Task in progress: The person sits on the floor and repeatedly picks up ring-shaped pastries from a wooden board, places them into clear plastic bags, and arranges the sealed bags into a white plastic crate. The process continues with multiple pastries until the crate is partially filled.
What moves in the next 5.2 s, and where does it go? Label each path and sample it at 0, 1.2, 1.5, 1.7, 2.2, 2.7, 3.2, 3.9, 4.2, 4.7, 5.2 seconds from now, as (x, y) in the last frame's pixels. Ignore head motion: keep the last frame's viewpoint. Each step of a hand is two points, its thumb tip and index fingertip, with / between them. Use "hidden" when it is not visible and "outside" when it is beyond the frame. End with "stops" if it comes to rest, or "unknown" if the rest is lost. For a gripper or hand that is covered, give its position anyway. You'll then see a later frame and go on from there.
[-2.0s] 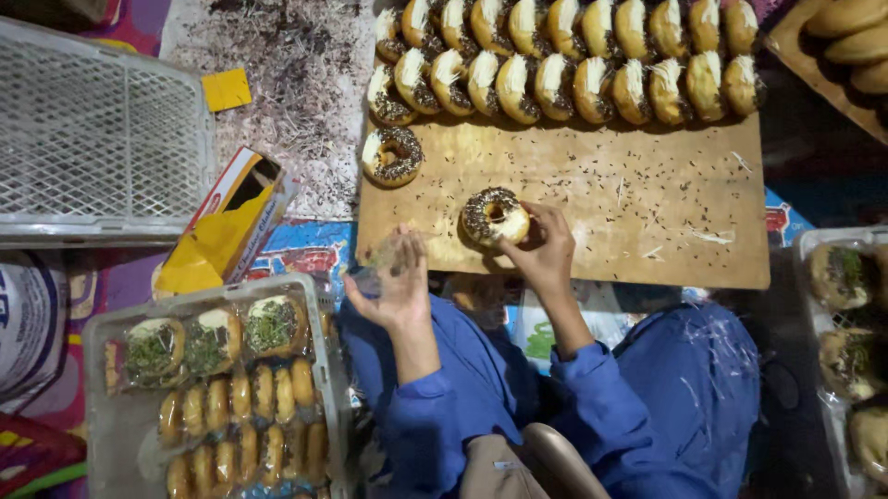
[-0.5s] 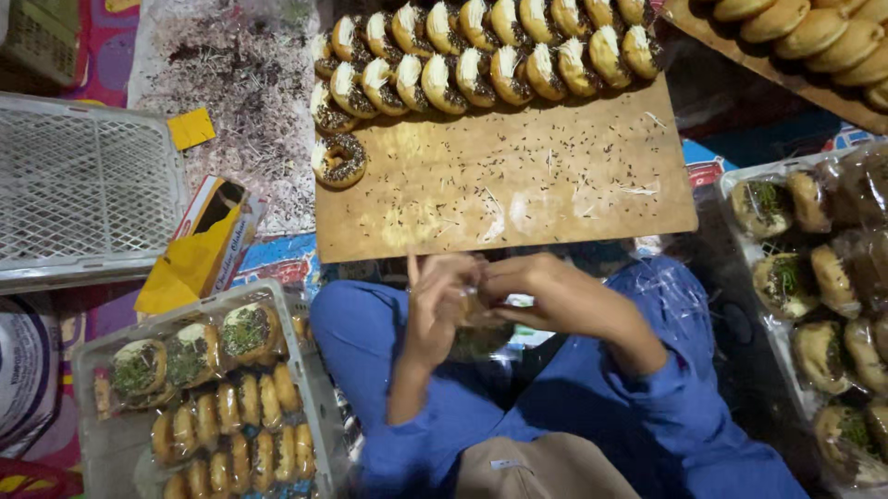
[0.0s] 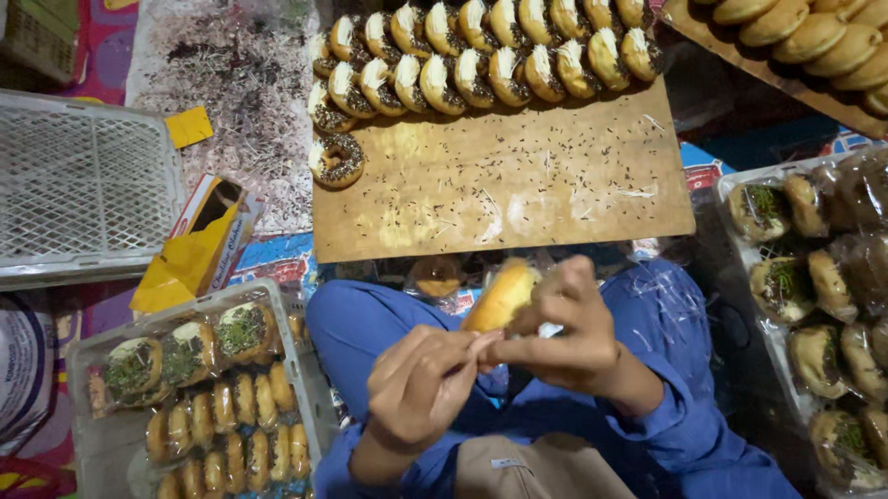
ring donut with sprinkles and cheese: (502, 295) (425, 341) (415, 346) (428, 287) (431, 278) stops
ring donut with sprinkles and cheese: (336, 161) (336, 161) (336, 161) (336, 161) (336, 161) (336, 161) (425, 174) (388, 268) (418, 285) (483, 317) (455, 383)
clear plastic bag with green logo: (502, 298) (425, 345) (415, 347) (428, 288) (431, 280) stops
clear plastic bag with green logo: hidden hidden (517, 296) (510, 297) (500, 281) (351, 267) (272, 284) (366, 258) (408, 282) (480, 319) (456, 381)
left hand: (478, 337)/(463, 337) (389, 306)/(390, 306) (385, 358)/(384, 367) (401, 293)/(398, 298) (490, 281)/(468, 266) (322, 264)/(341, 253) (245, 292)/(255, 281) (356, 291)/(356, 243) (401, 297)/(390, 273) (479, 359)/(471, 342) (434, 342)/(432, 344)
right hand: (504, 363)/(500, 353) (457, 322)/(463, 317) (438, 350)/(455, 359) (503, 295)/(505, 285) (515, 309)/(508, 298) (379, 341)/(352, 289) (448, 188)/(458, 114) (396, 292)/(432, 201) (425, 275)/(426, 221) (504, 359)/(494, 340) (591, 272)/(588, 258)

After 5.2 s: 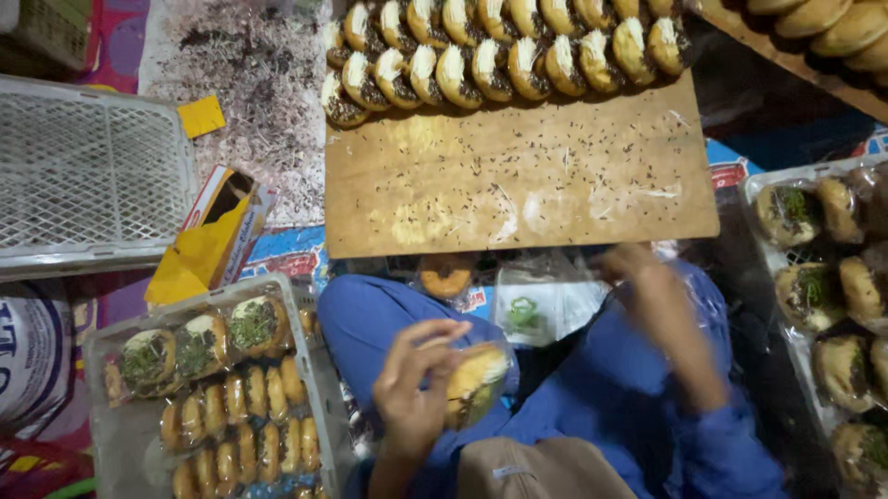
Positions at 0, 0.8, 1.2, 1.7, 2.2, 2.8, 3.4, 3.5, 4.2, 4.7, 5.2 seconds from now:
ring donut with sprinkles and cheese: (445, 276) (445, 276) (445, 276) (445, 276) (445, 276) (430, 267) (441, 309) (456, 315) (265, 371) (282, 373) (282, 373)
ring donut with sprinkles and cheese: (475, 381) (483, 334) (496, 334) (497, 334) (458, 352) (417, 357) (277, 356) (277, 356) (277, 356) hidden hidden
bagged ring donut: (450, 266) (450, 266) (450, 266) (450, 266) (450, 266) (450, 266) (450, 266) (450, 266) (450, 266) (454, 273) (238, 426)
clear plastic bag with green logo: (445, 279) (445, 279) (445, 279) (445, 279) (445, 279) (431, 269) (443, 311) (456, 318) (266, 372) (282, 373) (282, 373)
clear plastic bag with green logo: (479, 381) (487, 334) (495, 335) (499, 331) (461, 357) (418, 361) (277, 357) (277, 357) (277, 357) hidden hidden
left hand: (455, 340)/(453, 341) (472, 367)/(470, 358) (490, 377)/(482, 375) (488, 380)/(485, 364) (411, 296)/(411, 295) (375, 346)/(371, 357) (226, 353)/(215, 367) (199, 389)/(198, 384) (297, 355)/(203, 384) (253, 370)/(178, 400) (289, 411)/(224, 427)
right hand: (616, 274)/(613, 259) (585, 292)/(584, 297) (522, 381)/(493, 352) (540, 375)/(520, 363) (485, 320)/(481, 293) (446, 299)/(439, 260) (442, 321)/(438, 284) (450, 311)/(443, 293) (476, 269)/(475, 263) (447, 282)/(463, 275) (457, 352)/(434, 329)

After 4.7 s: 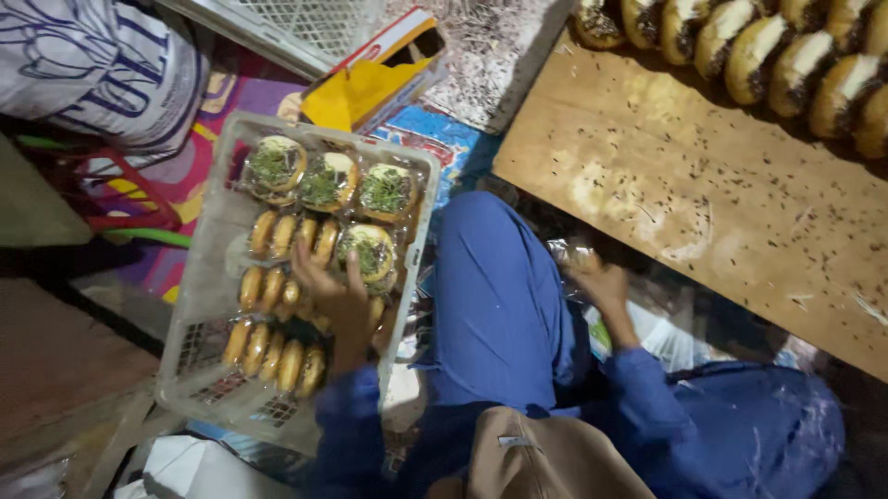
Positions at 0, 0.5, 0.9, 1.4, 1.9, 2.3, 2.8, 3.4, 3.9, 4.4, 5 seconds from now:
bagged ring donut: (577, 263) (331, 285) (313, 243) stops
ring donut with sprinkles and cheese: outside outside outside outside outside outside (808, 299) (711, 356) (784, 396) (616, 359) (571, 327)
clear plastic bag with green logo: hidden (627, 343) (648, 336) (698, 358) (788, 259) (730, 235) (724, 229) (792, 398) outside (658, 379) (589, 333)
left hand: (374, 247)/(300, 233) (378, 300)/(317, 277) (319, 239)/(275, 230) (731, 366)/(712, 346) (749, 213)/(746, 211) (695, 203)/(694, 202) (671, 192)/(702, 190) (726, 326)/(741, 294) outside (665, 297)/(652, 298) (568, 257)/(565, 260)
right hand: (567, 268)/(582, 270) (583, 360)/(557, 316) (669, 332)/(680, 328) (682, 390)/(682, 374) (821, 312)/(822, 281) outside (868, 343)/outside (763, 399)/(784, 333) (794, 494)/(816, 482) (668, 391)/(683, 357) (631, 287)/(617, 303)

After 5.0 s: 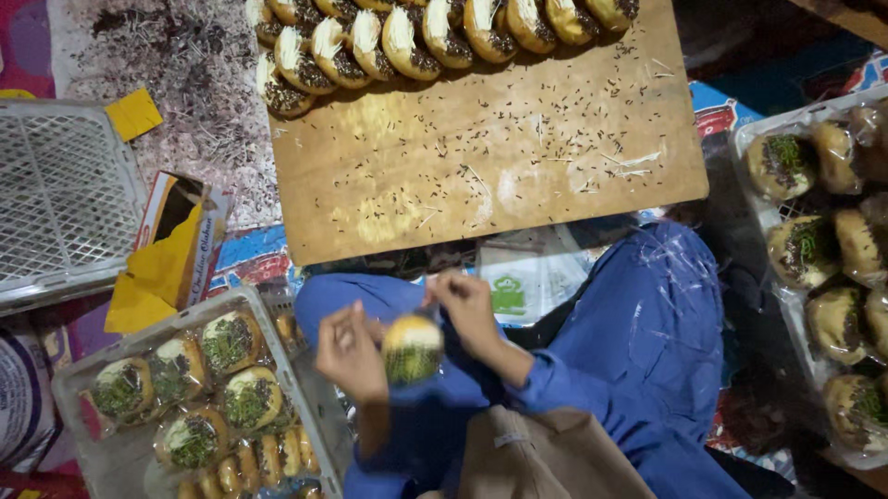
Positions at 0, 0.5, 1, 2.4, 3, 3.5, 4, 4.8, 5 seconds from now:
ring donut with sprinkles and cheese: (412, 349) (419, 280) (439, 273) stops
ring donut with sprinkles and cheese: (612, 8) (612, 8) (612, 8) (568, 176) (475, 305) (518, 300) (493, 296) (564, 405) (553, 338)
clear plastic bag with green logo: (412, 353) (419, 281) (439, 274) stops
clear plastic bag with green logo: (513, 287) (507, 285) (515, 286) (427, 195) (402, 268) (421, 288) (471, 303) (564, 409) (556, 350)
left hand: (357, 308)/(358, 311) (399, 284)/(396, 289) (539, 279)/(541, 277) (377, 214)/(411, 171) (353, 290)/(381, 233) (372, 294)/(411, 252) (420, 307)/(446, 261) (540, 365)/(522, 352) (530, 369)/(523, 360)
right hand: (434, 283)/(436, 300) (502, 271)/(511, 262) (535, 317)/(524, 305) (573, 206)/(606, 175) (489, 337)/(509, 298) (526, 327)/(551, 286) (503, 328)/(535, 291) (575, 336)/(568, 312) (565, 364)/(551, 345)

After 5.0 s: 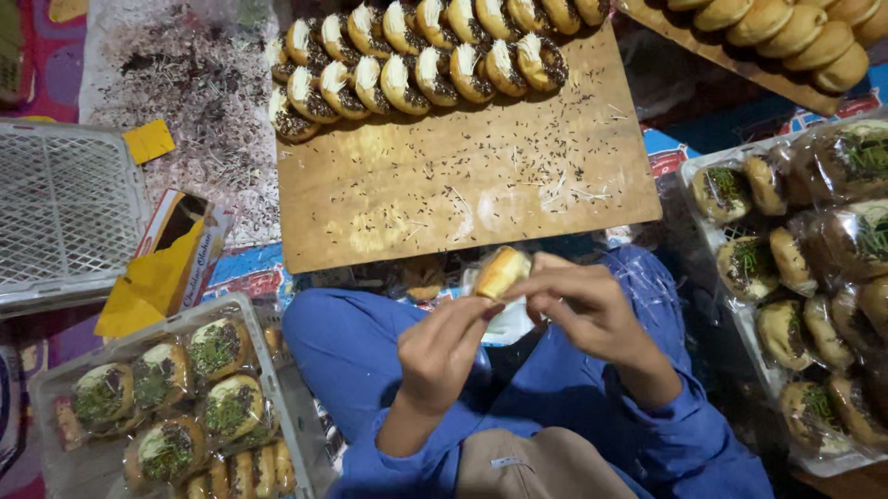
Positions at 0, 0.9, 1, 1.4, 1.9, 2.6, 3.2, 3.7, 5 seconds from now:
ring donut with sprinkles and cheese: (501, 274) (393, 288) (381, 321) (405, 265) (413, 250) hidden hidden hidden hidden
ring donut with sprinkles and cheese: (541, 64) (541, 64) (541, 64) (541, 64) (541, 64) (548, 82) (496, 146) (402, 232) (379, 307)
clear plastic bag with green logo: (501, 277) (393, 289) (381, 324) (404, 266) (412, 251) hidden hidden hidden hidden
clear plastic bag with green logo: hidden hidden (487, 296) (479, 295) (524, 224) (388, 180) (387, 184) (382, 229) (376, 309)
left hand: (488, 316)/(481, 306) (354, 302)/(352, 303) (354, 337)/(352, 339) (393, 273)/(374, 264) (548, 290)/(549, 263) (355, 201)/(361, 193) (349, 190)/(373, 172) (397, 239)/(387, 214) (343, 294)/(340, 297)
right hand: (517, 308)/(504, 291) (423, 284)/(428, 295) (415, 329)/(420, 338) (495, 283)/(500, 281) (524, 273)/(519, 243) (540, 104)/(590, 29) (494, 176)/(522, 117) (429, 238)/(421, 211) (420, 286)/(429, 287)

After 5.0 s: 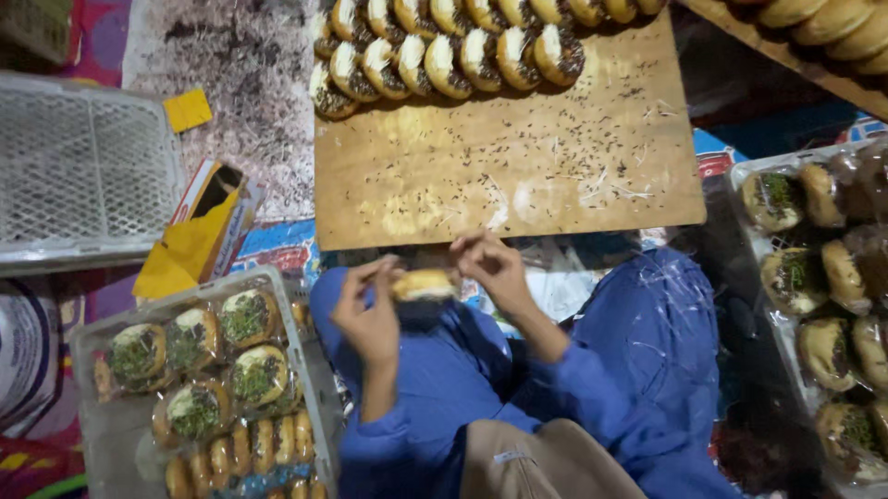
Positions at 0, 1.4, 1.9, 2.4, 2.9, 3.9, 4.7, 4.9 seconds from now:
ring donut with sprinkles and cheese: (423, 287) (444, 261) stops
ring donut with sprinkles and cheese: (558, 55) (558, 55) (558, 55) (558, 55) (595, 75) (510, 241) (470, 237) (523, 234)
clear plastic bag with green logo: (423, 288) (443, 262) stops
clear plastic bag with green logo: hidden (578, 234) (682, 249) (441, 231) (406, 206) (439, 208) (457, 229) (530, 238)
left hand: (389, 270)/(385, 273) (575, 281)/(580, 227) (529, 261)/(519, 265) (431, 212)/(438, 206) (366, 195)/(397, 187) (414, 199)/(435, 176) (479, 243)/(497, 208) (464, 259)/(464, 233)
right hand: (463, 271)/(470, 273) (565, 264)/(557, 231) (635, 254)/(661, 210) (507, 236)/(485, 211) (607, 94)/(653, 28) (509, 265)/(535, 202) (522, 265)/(522, 227) (525, 272)/(519, 251)

